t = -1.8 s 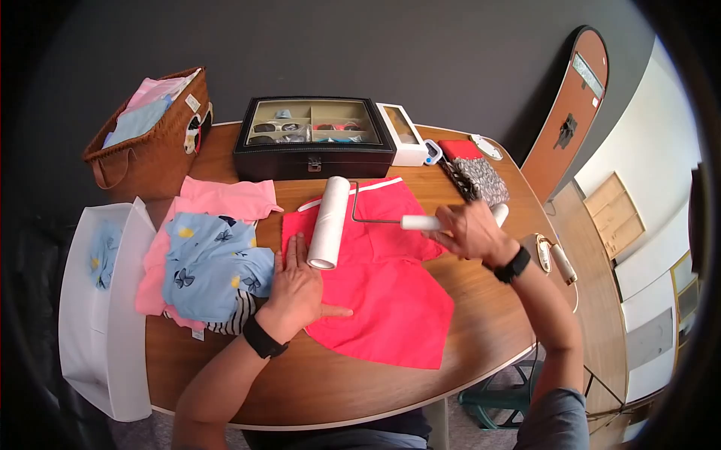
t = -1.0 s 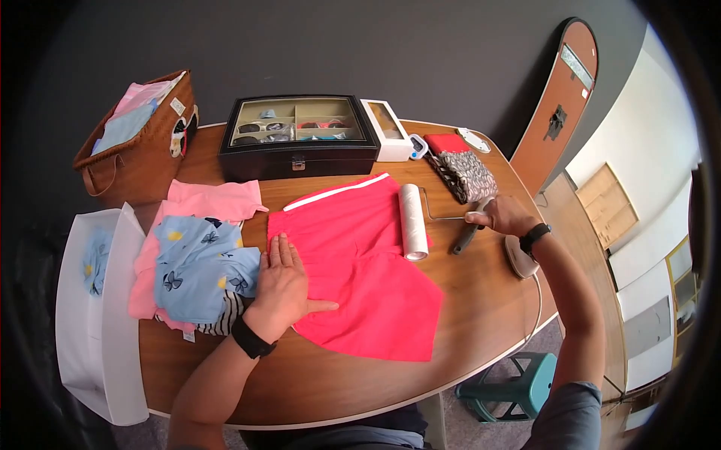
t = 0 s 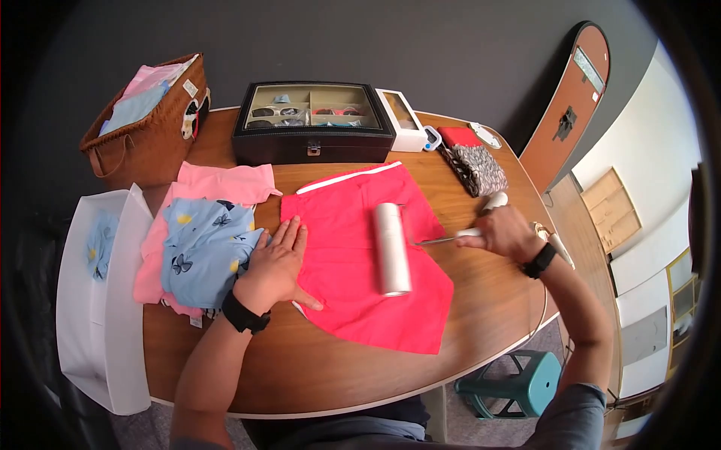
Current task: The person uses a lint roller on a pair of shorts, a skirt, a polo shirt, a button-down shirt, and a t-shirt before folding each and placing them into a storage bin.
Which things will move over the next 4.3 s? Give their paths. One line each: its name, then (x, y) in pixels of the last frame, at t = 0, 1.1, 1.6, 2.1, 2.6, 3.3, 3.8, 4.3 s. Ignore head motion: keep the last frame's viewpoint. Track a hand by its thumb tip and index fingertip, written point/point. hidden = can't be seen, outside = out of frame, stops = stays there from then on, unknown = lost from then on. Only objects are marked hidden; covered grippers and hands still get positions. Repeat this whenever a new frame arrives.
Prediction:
large lint roller with wire frame and white handle: (392, 249) (363, 234) (364, 226) (532, 134) (508, 159) stops
left hand: (315, 312)/(300, 226) (380, 262)/(374, 240) (381, 273)/(372, 226) (351, 288)/(338, 249) (350, 293)/(340, 248) unknown
right hand: (461, 243)/(491, 237) (457, 271)/(496, 268) (464, 268)/(497, 257) (533, 171)/(541, 180) (518, 183)/(525, 191) (522, 197)/(525, 202) (514, 184)/(514, 186) (545, 245)/(557, 260)

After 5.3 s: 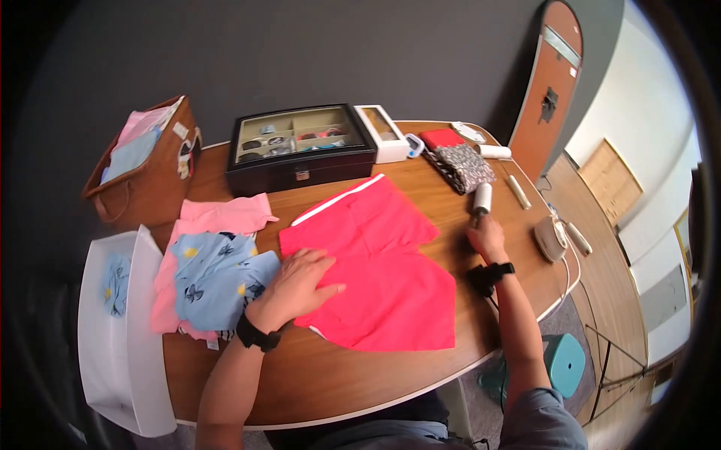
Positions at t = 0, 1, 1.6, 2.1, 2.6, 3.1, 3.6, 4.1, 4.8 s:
bright pink shorts with white stripes: (370, 261) (371, 258) (370, 265) (370, 265) (370, 265) (370, 265) (370, 265) (370, 265) (370, 290)
small lint roller with gray handle: (482, 202) (415, 195) (431, 209) (364, 255) (392, 221) (370, 243) (422, 287) (387, 253) (375, 274)
left hand: (339, 289)/(329, 259) (313, 274)/(294, 240) (319, 276)/(292, 240) (325, 283)/(314, 243) (328, 316)/(321, 248) (318, 324)/(321, 249) (319, 325)/(319, 248) (325, 316)/(319, 253) (347, 327)/(320, 300)
right hand: (473, 225)/(480, 226) (427, 226)/(432, 225) (437, 240)/(447, 247) (400, 283)/(413, 283) (421, 254)/(434, 252) (411, 266)/(418, 259) (452, 283)/(455, 278) (421, 276)/(427, 270) (421, 278)/(425, 267)

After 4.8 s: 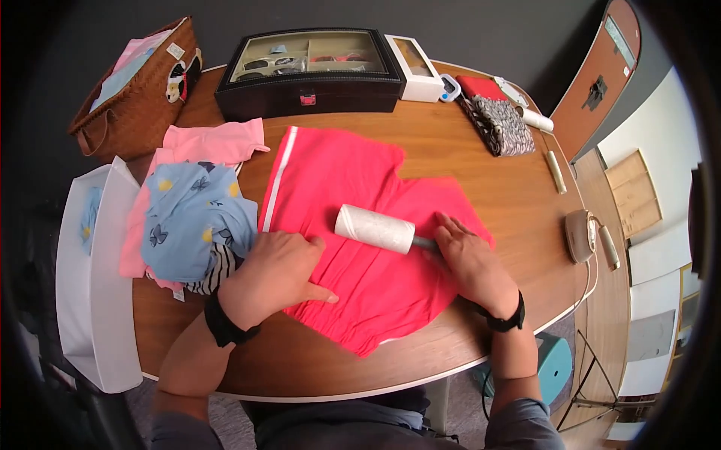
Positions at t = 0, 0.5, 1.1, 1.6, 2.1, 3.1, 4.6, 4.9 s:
bright pink shorts with white stripes: (370, 254) (381, 242) (381, 242) (376, 210) (371, 216) stops
small lint roller with gray handle: (380, 231) (373, 221) (465, 129) (429, 72) (426, 101) (381, 198) (437, 161) (407, 270)
left hand: (332, 297)/(304, 257) (345, 271)/(328, 203) (345, 277)/(318, 198) (347, 278)/(317, 197) unknown
right hand: (435, 248)/(442, 235) (425, 244)/(436, 237) (470, 183)/(479, 195) (434, 139)/(445, 139) (454, 152)/(452, 145) (418, 226)/(421, 222) (458, 191)/(471, 203) (453, 259)/(462, 264)

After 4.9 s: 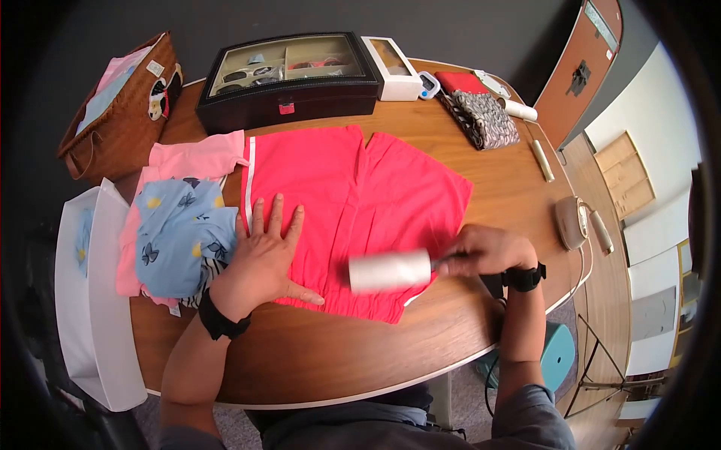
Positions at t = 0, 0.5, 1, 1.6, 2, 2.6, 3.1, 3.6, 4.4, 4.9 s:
small lint roller with gray handle: (394, 271) (472, 173) (415, 286) (471, 170) (367, 260) (375, 202) (328, 290) (366, 245) (382, 249) (414, 307)
right hand: (440, 257)/(450, 261) (484, 203)/(498, 222) (454, 279)/(461, 276) (489, 196)/(495, 216) (410, 271)/(425, 267) (414, 224)/(431, 229) (375, 298)/(392, 290) (406, 259)/(422, 254) (419, 257)/(444, 262) (452, 293)/(448, 281)

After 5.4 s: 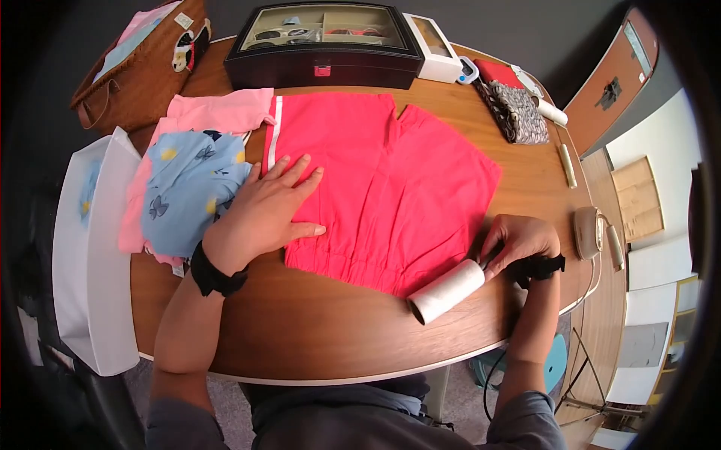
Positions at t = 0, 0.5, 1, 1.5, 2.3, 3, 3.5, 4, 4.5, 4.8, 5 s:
bright pink shorts with white stripes: (379, 191) (379, 191) (379, 191) (375, 176) (430, 399) (379, 204) stops
small lint roller with gray handle: (451, 289) (509, 142) (504, 151) (504, 151) (504, 151) (504, 151) (504, 151) (501, 152) (441, 125) (427, 128) (432, 128)
left hand: (317, 232)/(317, 170) (316, 233)/(317, 173) (264, 223)/(292, 208) (297, 245)/(312, 223) (288, 435)/(322, 403) (326, 253)/(345, 188) (332, 245)/(331, 168) (325, 260)/(330, 174) (328, 231)/(324, 165) unknown
right hand: (487, 278)/(481, 265) (521, 170)/(526, 194) (453, 256)/(447, 239) (437, 254)/(429, 238) (573, 294)/(556, 299) (487, 215)/(492, 179) (439, 244)/(438, 203) (512, 188)/(521, 192) (464, 188)/(467, 167) (451, 186)/(455, 158) (458, 181)/(464, 157)

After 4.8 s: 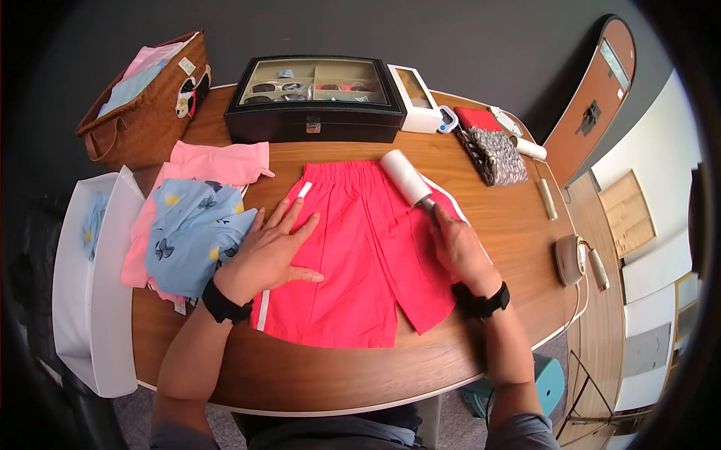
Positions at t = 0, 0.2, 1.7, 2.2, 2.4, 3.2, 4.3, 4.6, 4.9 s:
small lint roller with gray handle: (408, 181) (413, 180) (343, 196) (395, 174) (369, 173) (320, 313) (303, 337) (341, 331) (364, 270)
right hand: (431, 234)/(433, 207) (437, 228)/(443, 205) (398, 246)/(398, 218) (425, 231)/(433, 220) (413, 230)/(421, 217) (372, 302)/(408, 299) (375, 330)/(365, 314) (403, 314)/(392, 304) (426, 270)/(416, 270)

